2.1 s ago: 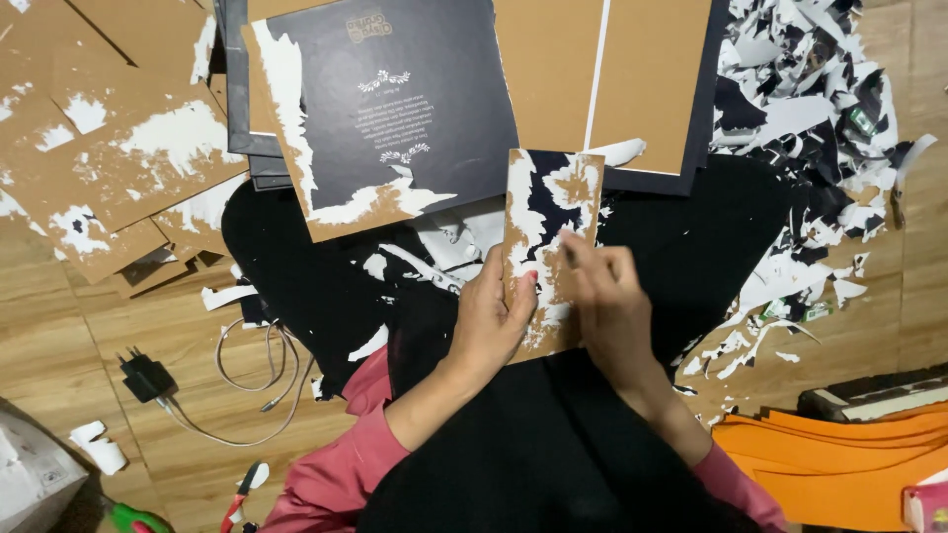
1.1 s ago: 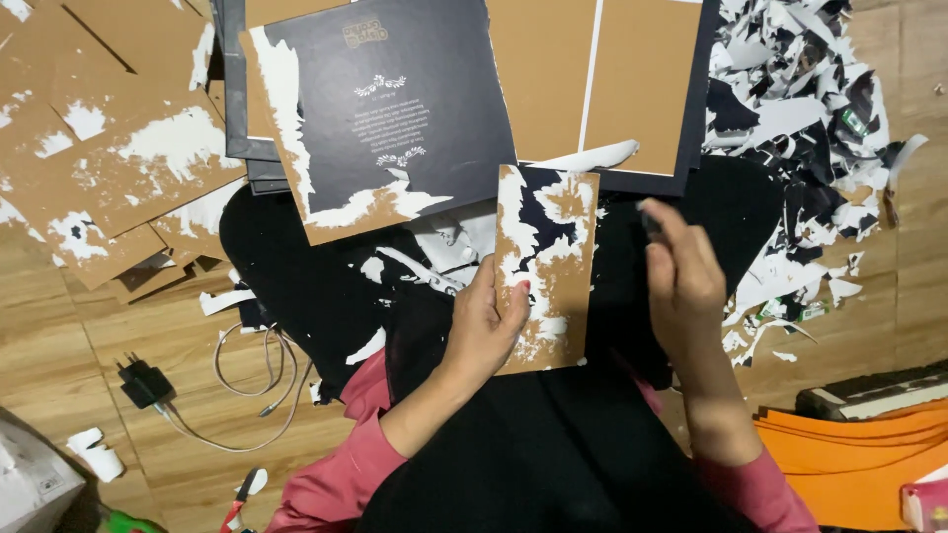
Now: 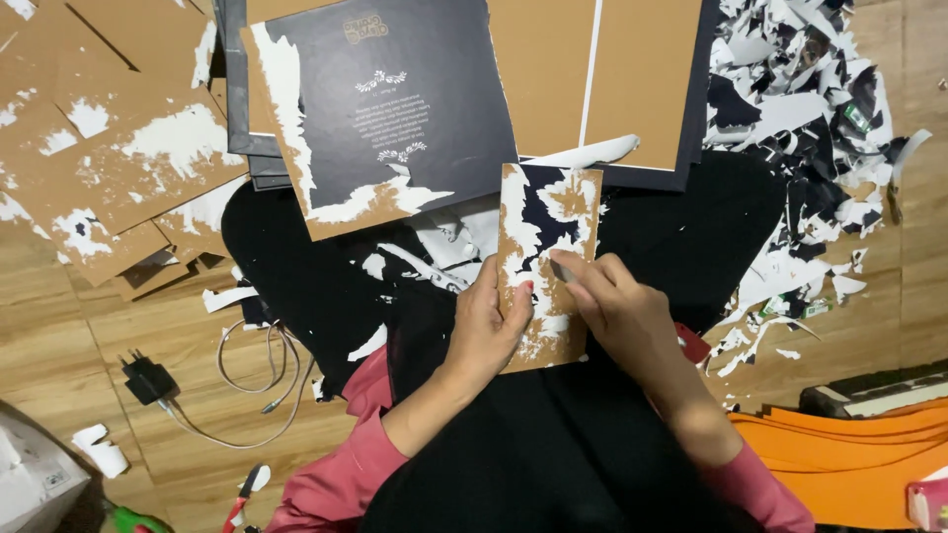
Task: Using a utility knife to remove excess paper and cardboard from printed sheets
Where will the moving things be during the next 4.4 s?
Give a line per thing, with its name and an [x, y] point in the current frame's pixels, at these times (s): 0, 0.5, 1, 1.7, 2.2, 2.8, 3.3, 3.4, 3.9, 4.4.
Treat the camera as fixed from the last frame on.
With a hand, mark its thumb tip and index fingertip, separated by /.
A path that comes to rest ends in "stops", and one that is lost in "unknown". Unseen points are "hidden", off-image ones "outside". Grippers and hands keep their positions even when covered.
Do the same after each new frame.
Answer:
small cardboard piece with torn navy and white paper: [548, 266] [548, 274] [517, 286] [516, 303] [511, 320] [503, 321] [502, 324] [501, 324] [505, 320] [506, 318]
red utility knife: [630, 311] [643, 312] [663, 297] [648, 297] [635, 313] [621, 307] [640, 328] [625, 328] [636, 304] [579, 335]
left hand: [530, 289]/[528, 263] [528, 284]/[529, 261] [509, 272]/[524, 256] [509, 293]/[525, 279] [506, 305]/[517, 298] [494, 305]/[521, 301] [498, 309]/[518, 303] [497, 310]/[515, 302] [494, 313]/[518, 288] [495, 316]/[509, 286]
right hand: [572, 284]/[559, 251] [578, 304]/[561, 259] [563, 297]/[534, 268] [584, 294]/[571, 259] [546, 344]/[518, 295] [563, 325]/[531, 297] [546, 335]/[523, 307] [544, 332]/[519, 306] [614, 294]/[605, 250] [554, 316]/[532, 286]

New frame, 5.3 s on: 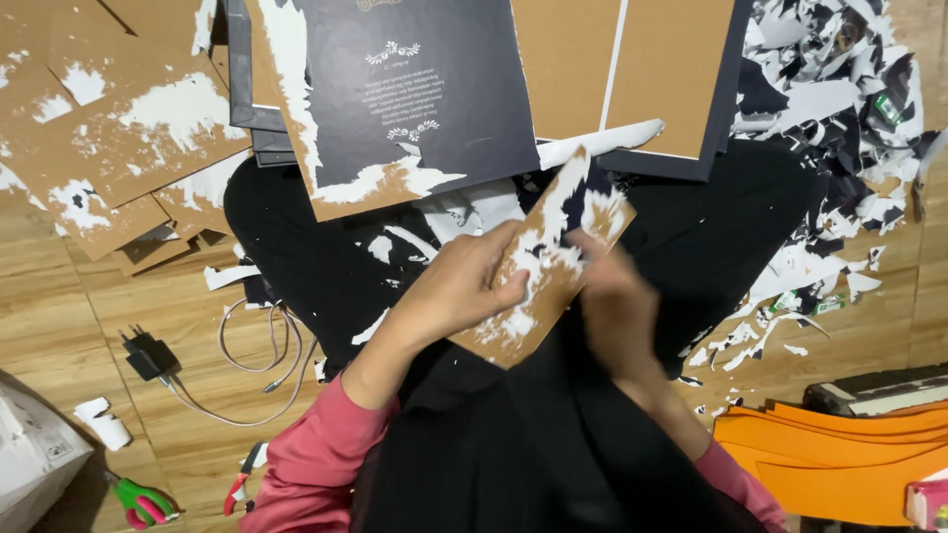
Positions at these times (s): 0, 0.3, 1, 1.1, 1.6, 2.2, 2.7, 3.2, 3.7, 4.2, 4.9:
small cardboard piece with torn navy and white paper: [542, 261] [523, 250] [515, 244] [519, 247] [526, 264] [532, 266] [520, 233] [527, 251] [524, 246] stops
red utility knife: [610, 281] [652, 259] [653, 252] [620, 292] [643, 238] [648, 277] [633, 284] [621, 290] [611, 294] [609, 283] [663, 242]
left hand: [521, 283]/[532, 243] [504, 267]/[508, 229] [493, 265]/[486, 224] [499, 266]/[490, 224] [507, 281]/[509, 248] [509, 282]/[512, 251] [503, 260]/[502, 219] [504, 271]/[507, 236] [501, 268]/[501, 234] [498, 265]/[502, 234] [495, 270]/[496, 243]
right hand: [604, 265]/[584, 237] [630, 258]/[630, 214] [636, 244]/[632, 204] [569, 279]/[552, 233] [636, 232]/[627, 189] [559, 281]/[528, 261] [592, 271]/[590, 219] [573, 265]/[571, 215] [565, 273]/[568, 224] [567, 256]/[559, 217] [645, 221]/[639, 186]

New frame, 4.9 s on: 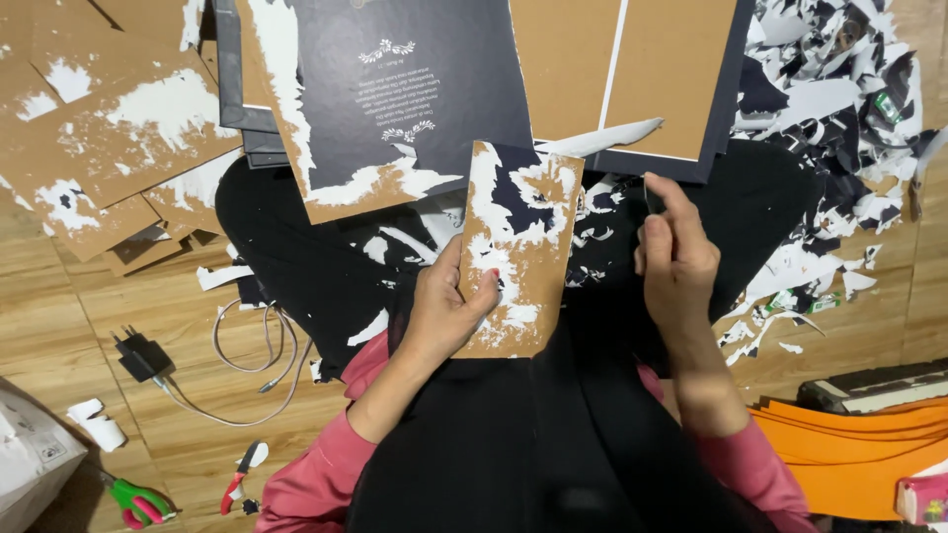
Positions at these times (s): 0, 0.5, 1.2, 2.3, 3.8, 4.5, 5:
small cardboard piece with torn navy and white paper: [517, 252] [521, 259] [516, 255] [513, 257] [525, 268] [533, 273] [533, 271]
red utility knife: [664, 244] [621, 271] [616, 292] [604, 296] [611, 293] [632, 298] [625, 285]
left hand: [494, 274]/[495, 246] [500, 276]/[501, 249] [498, 280]/[498, 249] [489, 281]/[489, 250] [510, 292]/[510, 265] stops
right hand: [645, 224]/[640, 188] [596, 244]/[583, 216] [567, 259]/[554, 230] [534, 291]/[521, 249] [550, 281]/[531, 245] [547, 293]/[564, 285] [587, 264]/[567, 226]

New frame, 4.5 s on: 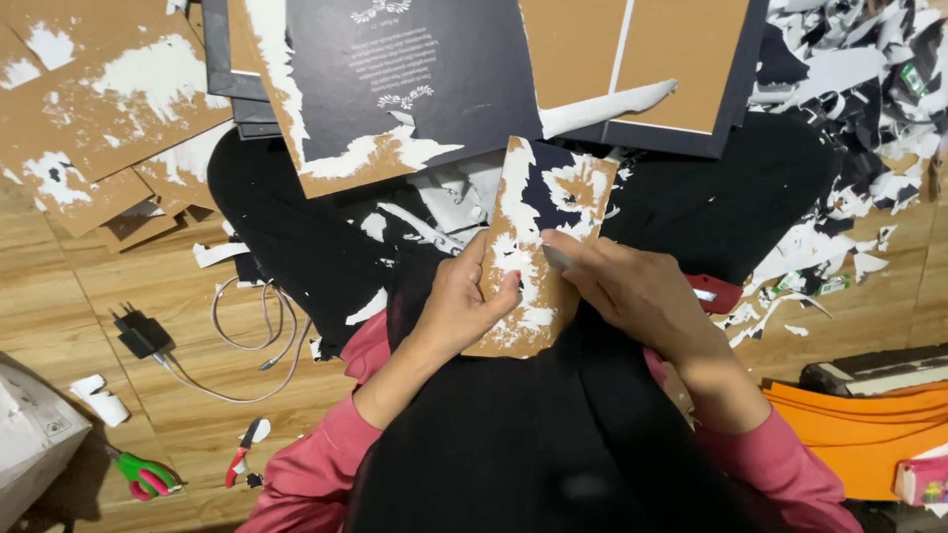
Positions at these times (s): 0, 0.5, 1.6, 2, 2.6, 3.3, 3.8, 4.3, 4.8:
red utility knife: [643, 277] [635, 263] [628, 290] [639, 292] [689, 248] [630, 283] [605, 284] [682, 272] [669, 277]
right hand: [554, 270]/[572, 262] [595, 241]/[576, 200] [555, 274]/[543, 236] [573, 281]/[564, 235] [666, 227]/[663, 183] [592, 252]/[579, 213] [568, 257]/[552, 220] [577, 267]/[552, 238] [620, 256]/[605, 210]

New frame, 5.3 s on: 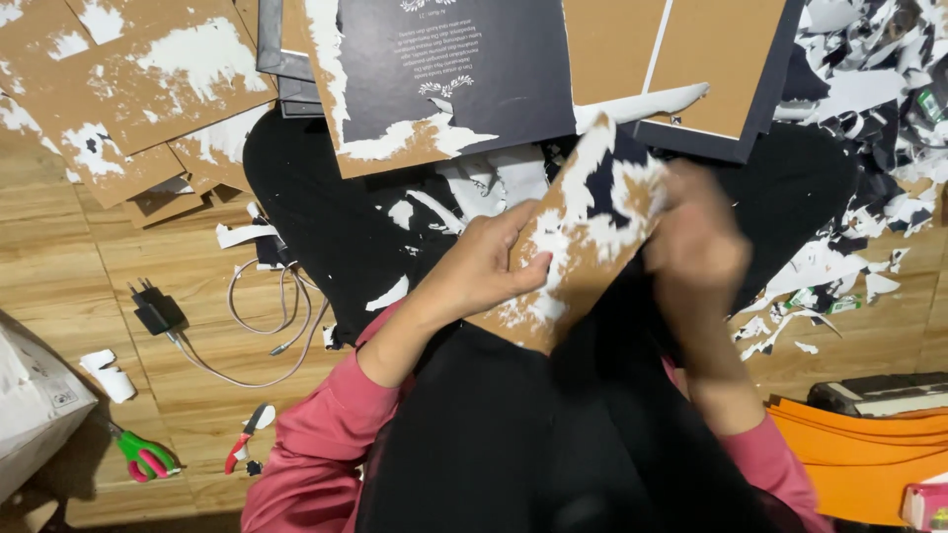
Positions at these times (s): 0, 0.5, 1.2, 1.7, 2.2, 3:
red utility knife: [684, 237] [653, 274] [667, 267] [685, 266] [679, 250] [623, 283]
left hand: [548, 256]/[555, 221] [543, 257]/[545, 216] [547, 259]/[546, 223] [547, 264]/[552, 229] [544, 261]/[545, 226] [546, 264]/[534, 218]
right hand: [667, 218]/[654, 180] [578, 248]/[571, 209] [587, 253]/[571, 209] [623, 241]/[619, 195] [646, 230]/[642, 189] [576, 256]/[571, 213]

